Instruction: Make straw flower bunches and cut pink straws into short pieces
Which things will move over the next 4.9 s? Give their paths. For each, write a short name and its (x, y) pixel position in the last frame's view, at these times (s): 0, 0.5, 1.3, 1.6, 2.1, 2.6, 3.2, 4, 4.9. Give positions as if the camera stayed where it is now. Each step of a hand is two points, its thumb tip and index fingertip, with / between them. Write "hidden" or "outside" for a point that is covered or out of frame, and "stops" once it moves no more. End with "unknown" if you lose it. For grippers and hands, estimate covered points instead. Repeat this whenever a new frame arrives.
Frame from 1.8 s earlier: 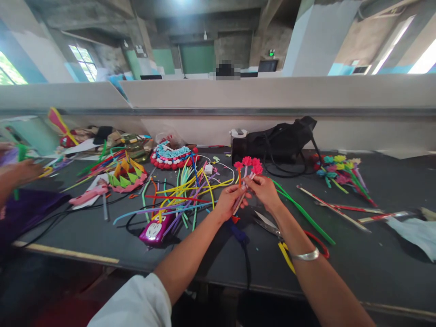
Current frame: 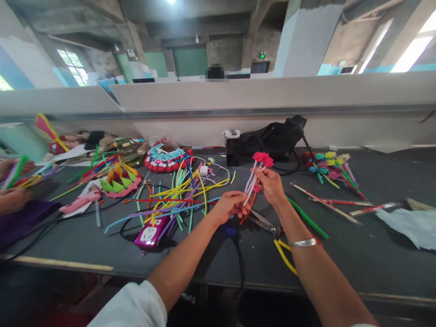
pink straw flower bunch with pale stems: (255, 174) (257, 174) (256, 174) (257, 174) (259, 174) (254, 176) (243, 181) (239, 180) (236, 179)
left hand: (249, 196)/(250, 200) (249, 195)/(248, 200) (249, 196)/(250, 201) (250, 196)/(251, 202) (251, 198)/(252, 203) (249, 193)/(252, 203) (243, 187)/(245, 193) (237, 186)/(237, 192) (235, 184)/(234, 190)
right hand: (256, 170)/(253, 173) (256, 169)/(253, 172) (257, 168)/(254, 173) (258, 168)/(255, 173) (260, 167)/(258, 172) (253, 170)/(253, 175) (240, 178)/(240, 183) (236, 182)/(238, 187) (234, 183)/(233, 184)

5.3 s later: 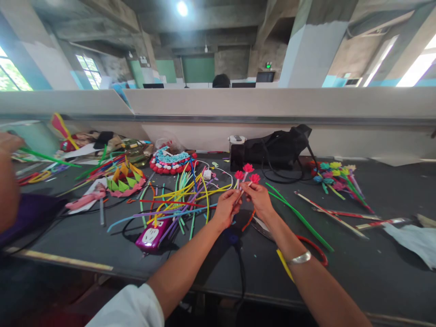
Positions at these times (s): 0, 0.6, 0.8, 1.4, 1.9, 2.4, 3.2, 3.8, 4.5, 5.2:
pink straw flower bunch with pale stems: (243, 184) (242, 189) (240, 188) (239, 188) (237, 188) (221, 182) (213, 183) (219, 183) (226, 180) (246, 187)
left hand: (241, 190)/(241, 196) (247, 196)/(246, 199) (244, 194)/(244, 196) (244, 193)/(245, 197) (243, 193)/(242, 197) (227, 182)/(228, 184) (216, 179)/(216, 180) (224, 182)/(226, 183) (229, 184)/(230, 189) (245, 197)/(246, 198)
right hand: (242, 185)/(241, 189) (243, 184)/(243, 191) (242, 183)/(241, 193) (240, 185)/(233, 186) (239, 187)/(231, 187) (230, 197)/(228, 195) (225, 204)/(225, 210) (226, 199)/(225, 202) (232, 195)/(232, 192) (244, 183)/(244, 187)

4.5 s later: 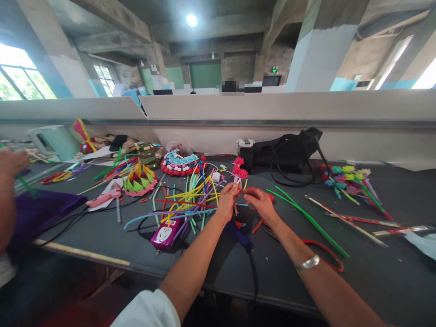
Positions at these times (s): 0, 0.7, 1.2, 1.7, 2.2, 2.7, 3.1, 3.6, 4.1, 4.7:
pink straw flower bunch with pale stems: (238, 181) (257, 189) (271, 185) (275, 184) (273, 185) (274, 182) (277, 184) (278, 183) (258, 189) (257, 190)
left hand: (240, 185)/(241, 190) (256, 198)/(257, 199) (263, 206)/(259, 203) (261, 209)/(258, 212) (264, 208)/(257, 211) (261, 212)/(253, 213) (262, 211)/(260, 214) (256, 204)/(255, 205) (258, 199)/(258, 199) (259, 201)/(258, 203)
right hand: (243, 196)/(242, 193) (255, 184)/(255, 188) (271, 177)/(270, 183) (273, 177)/(273, 184) (273, 178)/(271, 181) (271, 178)/(271, 182) (274, 178)/(274, 182) (276, 177)/(276, 182) (254, 185)/(257, 192) (254, 186)/(256, 192)

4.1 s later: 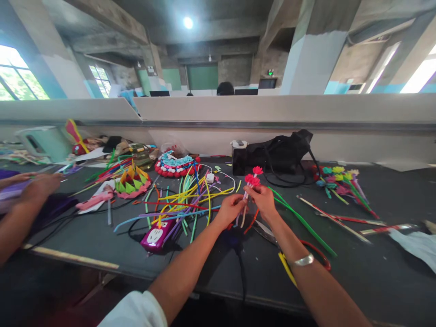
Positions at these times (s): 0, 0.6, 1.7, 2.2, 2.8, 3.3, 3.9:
pink straw flower bunch with pale stems: (249, 191) (248, 191) (247, 191) (241, 183) (240, 181) (232, 186) (220, 182)
left hand: (249, 200)/(249, 200) (249, 202)/(249, 204) (245, 201)/(247, 204) (238, 195)/(239, 198) (237, 193)/(238, 197) (228, 198)/(229, 202) (218, 193)/(220, 196)
right hand: (245, 187)/(248, 194) (245, 187)/(247, 194) (244, 188)/(248, 197) (242, 189)/(240, 193) (244, 188)/(237, 199) (234, 206)/(233, 210) (233, 207)/(233, 211)

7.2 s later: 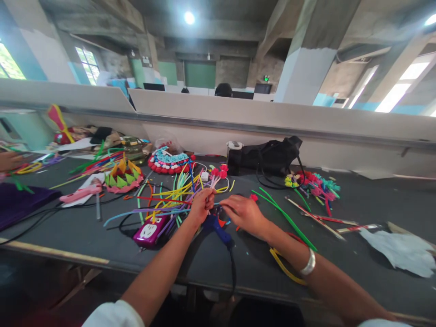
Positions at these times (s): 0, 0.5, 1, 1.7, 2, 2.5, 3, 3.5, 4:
pink straw flower bunch with pale stems: (215, 181) (225, 183) (223, 184) (208, 179) (219, 196) (261, 263) (270, 312) outside hidden
long yellow straw: hidden hidden (174, 197) (218, 166) (250, 223) (280, 315) outside outside hidden
left hand: (213, 191)/(214, 194) (216, 193)/(214, 199) (209, 192)/(213, 190) (209, 190)/(211, 194) (215, 214)/(218, 219) (249, 308)/(254, 300) outside outside unknown
right hand: (225, 207)/(218, 207) (203, 183)/(201, 184) (176, 195)/(176, 190) (220, 160)/(215, 146) (271, 234)/(262, 225) outside/(281, 307) outside outside outside

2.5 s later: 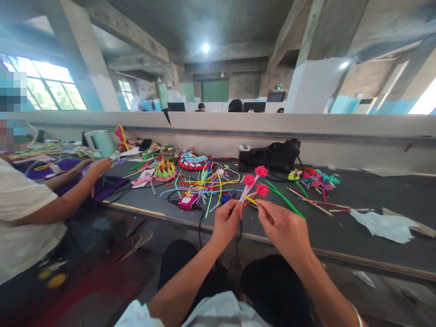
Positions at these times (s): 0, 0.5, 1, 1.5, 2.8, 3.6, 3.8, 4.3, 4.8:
pink straw flower bunch with pale stems: (249, 191) (249, 201) (258, 217) (286, 263) (294, 285) (270, 234) (271, 236) (274, 243) (278, 246)
long yellow straw: (253, 203) (247, 220) (248, 231) (283, 307) (267, 275) (260, 246) (258, 247) (261, 254) (264, 259)
left hand: (242, 205)/(246, 209) (240, 216)/(244, 223) (244, 228)/(245, 238) (255, 269)/(249, 274) (271, 284)/(276, 299) (256, 247)/(252, 254) (253, 245)/(254, 252) (254, 250)/(255, 259) (263, 260)/(262, 266)
right hand: (263, 207)/(255, 203) (256, 228)/(242, 217) (258, 241)/(246, 231) (264, 256)/(261, 255) (263, 262)/(265, 267) unknown

